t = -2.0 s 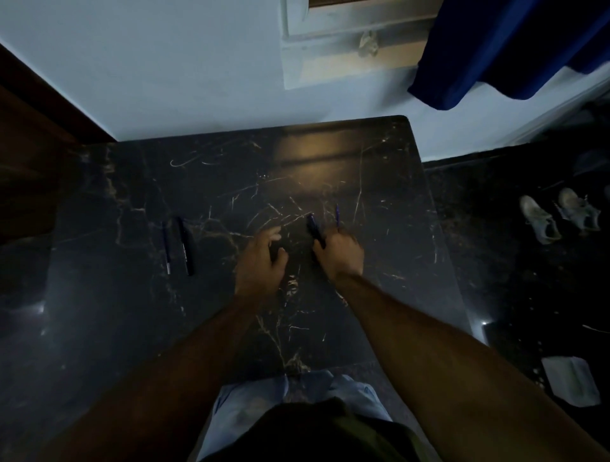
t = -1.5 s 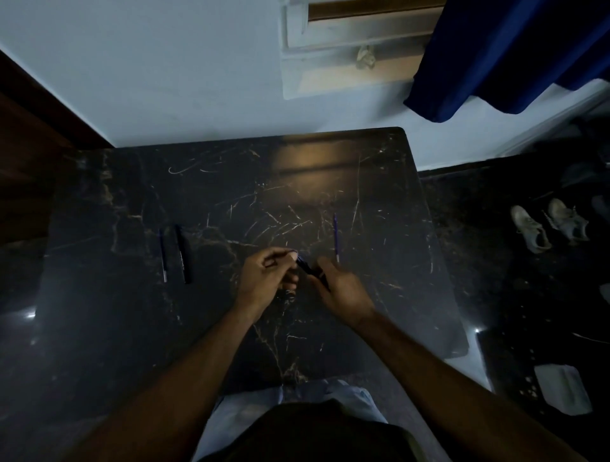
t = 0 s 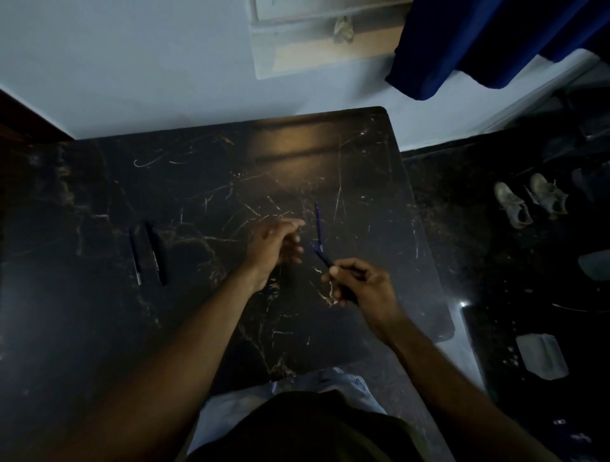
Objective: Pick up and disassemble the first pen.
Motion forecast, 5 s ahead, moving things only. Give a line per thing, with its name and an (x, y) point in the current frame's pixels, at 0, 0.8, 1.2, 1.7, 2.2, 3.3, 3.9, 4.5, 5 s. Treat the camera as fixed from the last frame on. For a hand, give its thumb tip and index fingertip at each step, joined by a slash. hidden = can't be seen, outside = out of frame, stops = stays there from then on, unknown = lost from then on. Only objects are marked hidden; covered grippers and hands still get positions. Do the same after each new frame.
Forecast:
black pen barrel: (333, 269) (320, 195) (337, 221) (331, 225) (331, 217) (257, 230) (207, 247) (281, 226) (311, 212)
blue-tipped pen grip section: (320, 253) (274, 197) (293, 221) (294, 234) (279, 220) (185, 221) (145, 237) (147, 204) (184, 196)
blue ink refill: hidden hidden hidden hidden hidden hidden hidden (223, 208) (249, 201)
left hand: (295, 223)/(303, 226) (275, 198)/(274, 201) (300, 218)/(294, 224) (295, 235)/(282, 239) (290, 222)/(285, 231) (199, 194)/(191, 248) (154, 212)/(153, 267) (153, 205)/(171, 209) (217, 206)/(222, 191)
right hand: (334, 272)/(332, 268) (317, 192)/(314, 195) (333, 214)/(328, 215) (327, 218)/(321, 224) (329, 211)/(321, 210) (261, 228)/(255, 219) (212, 243)/(200, 234) (280, 222)/(271, 212) (308, 208)/(301, 197)

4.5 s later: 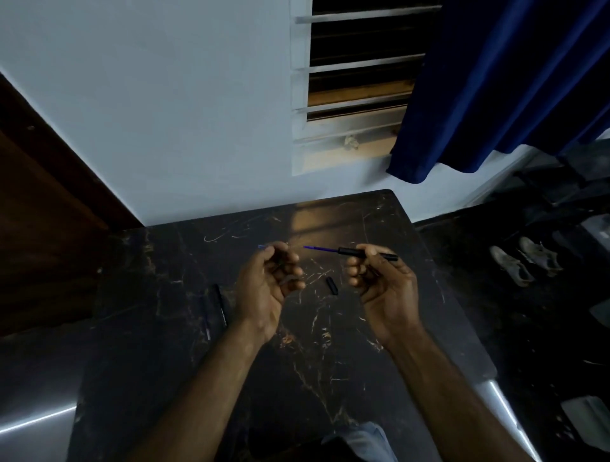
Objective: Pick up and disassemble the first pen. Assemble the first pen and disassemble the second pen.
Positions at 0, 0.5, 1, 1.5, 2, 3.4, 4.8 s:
black pen barrel: (367, 254) (378, 249) (405, 246) (394, 241) (417, 240) (436, 272) (448, 272)
blue-tipped pen grip section: (272, 249) (292, 244) (308, 256) (306, 258) (272, 267) (314, 282) hidden
blue ink refill: (322, 249) (335, 244) (357, 243) (350, 237) (309, 259) (335, 311) (335, 311)
left hand: (273, 250)/(290, 250) (316, 248)/(322, 237) (336, 256)/(341, 246) (346, 241)/(345, 240) (301, 256)/(299, 262) (321, 282)/(325, 275) (365, 263)/(354, 266)
right hand: (366, 252)/(355, 249) (376, 247)/(367, 241) (403, 243)/(392, 242) (392, 237)/(382, 237) (416, 238)/(406, 238) (436, 270)/(425, 269) (447, 271)/(440, 268)

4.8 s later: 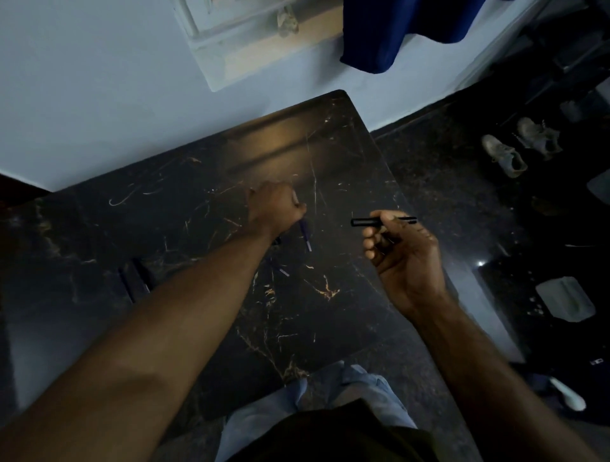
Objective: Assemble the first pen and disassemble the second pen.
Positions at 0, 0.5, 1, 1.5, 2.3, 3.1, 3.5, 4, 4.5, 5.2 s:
black pen barrel: (383, 221) (426, 236) (403, 180) (357, 184) (332, 167) (370, 192) (339, 186) (277, 212) (182, 292) (93, 354)
blue-tipped pen grip section: hidden hidden hidden (264, 240) (264, 240) (228, 196) (208, 174) (134, 202) (44, 268) outside
blue ink refill: (304, 231) (306, 231) (309, 147) (276, 169) (275, 155) (318, 180) (278, 178) (169, 215) (32, 304) outside
left hand: (305, 205)/(293, 209) (320, 214)/(299, 206) (285, 140)/(290, 144) (268, 164)/(271, 165) (200, 154)/(241, 143) (259, 240)/(261, 230) (207, 180)/(205, 171) (102, 221)/(104, 205) outside outside
right hand: (382, 219)/(371, 218) (425, 234)/(415, 230) (404, 182)/(390, 173) (353, 184)/(338, 175) (331, 166)/(316, 163) (370, 188)/(355, 186) (338, 182)/(324, 181) (267, 209)/(258, 207) (163, 287)/(166, 286) (63, 361)/(90, 331)

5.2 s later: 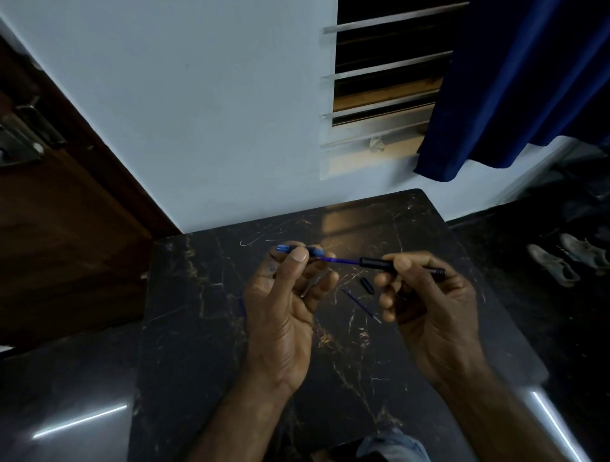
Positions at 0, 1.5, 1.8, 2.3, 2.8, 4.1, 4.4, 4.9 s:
black pen barrel: (401, 268) (395, 264) (399, 264) (400, 262) (407, 259) (456, 215) (465, 218) (517, 226)
blue-tipped pen grip section: (301, 251) (330, 252) (332, 256) (334, 256) (341, 253) (387, 219) (400, 224) (455, 223)
left hand: (300, 257)/(303, 247) (338, 252)/(338, 246) (338, 258)/(341, 246) (338, 259)/(339, 247) (347, 256)/(348, 245) (410, 213)/(410, 209) (428, 217)/(427, 211) (384, 269)/(392, 251)
right hand: (398, 263)/(387, 262) (390, 270)/(384, 250) (399, 252)/(389, 276) (415, 246)/(402, 270) (426, 251)/(409, 256) (457, 220)/(449, 219) (470, 216)/(464, 237) (519, 229)/(510, 231)

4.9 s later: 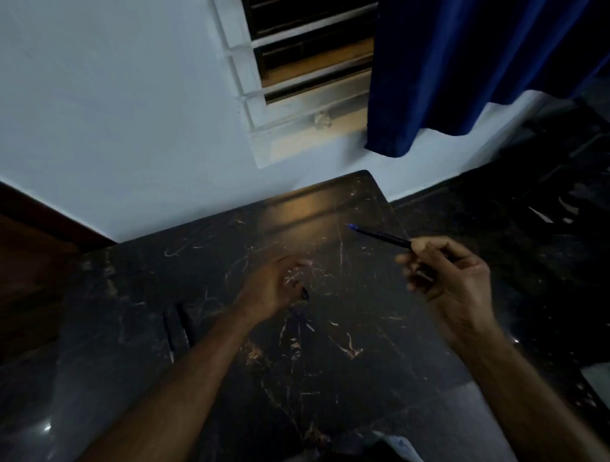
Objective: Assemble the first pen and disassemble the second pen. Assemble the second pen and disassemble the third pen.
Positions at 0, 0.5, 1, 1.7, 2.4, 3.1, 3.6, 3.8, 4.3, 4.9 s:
black pen barrel: (412, 245) (437, 267) (453, 198) (434, 216) (320, 285) (294, 297) (237, 312) stops
black pen cap: (304, 292) (300, 288) (325, 220) (339, 232) (296, 271) (295, 280) (289, 283) stops
blue-tipped pen grip section: (363, 231) (387, 266) (372, 210) hidden hidden hidden hidden hidden hidden hidden
black pen with blue tip: (185, 324) (185, 324) (185, 324) (185, 324) (185, 324) (185, 324) (185, 324) (185, 324) (159, 321) (123, 300)
black pen cap with blue end: (180, 311) (180, 311) (180, 311) (180, 311) (180, 311) (180, 311) (180, 311) (180, 311) (145, 311) (86, 286)
left hand: (301, 282)/(309, 260) (299, 288)/(302, 282) (315, 232)/(317, 207) (330, 240)/(335, 217) (265, 293)/(265, 276) (140, 345)/(145, 342) (149, 303)/(150, 315) (126, 320)/(134, 344) (117, 318)/(121, 316) (90, 290)/(92, 278)
right hand: (416, 247)/(411, 247) (454, 271)/(443, 262) (479, 196)/(455, 189) (444, 217)/(426, 209) (325, 292)/(327, 289) (315, 305)/(324, 297) (223, 353)/(220, 354) (174, 327)/(179, 334) (155, 328)/(155, 323) (107, 300)/(113, 305)

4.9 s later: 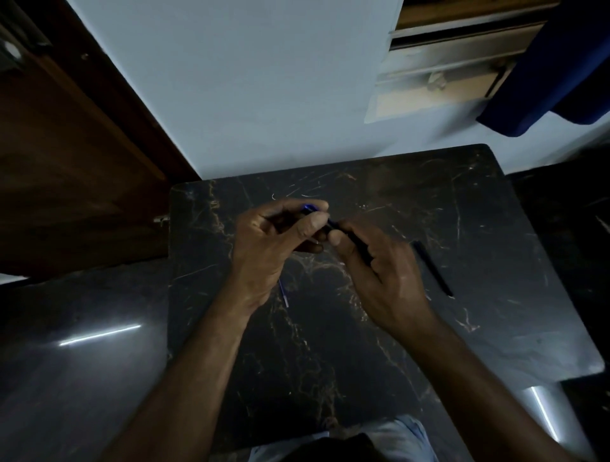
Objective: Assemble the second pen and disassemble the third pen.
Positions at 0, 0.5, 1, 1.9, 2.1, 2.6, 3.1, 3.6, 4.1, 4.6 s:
black pen with blue tip: (345, 234) (370, 245) (397, 281) (409, 280) (413, 273) (446, 247) (477, 262) (452, 316) (440, 321) (433, 317)
black pen cap with blue end: (315, 212) (333, 222) (304, 253) (300, 253) stops
left hand: (317, 217)/(321, 205) (336, 227)/(336, 216) (305, 261)/(308, 253) (299, 255)/(299, 239) (305, 246)/(305, 225) (392, 256)/(384, 237) (389, 223)/(393, 270) (397, 312)/(392, 303) (394, 326)/(392, 305) (382, 318)/(384, 303)
right hand: (339, 231)/(333, 237) (346, 236)/(372, 272) (396, 282)/(389, 269) (416, 287)/(408, 282) (420, 282)/(413, 272) (469, 243)/(447, 245) (497, 261)/(473, 259) (473, 321)/(448, 311) (465, 327)/(444, 315) (461, 316)/(434, 313)

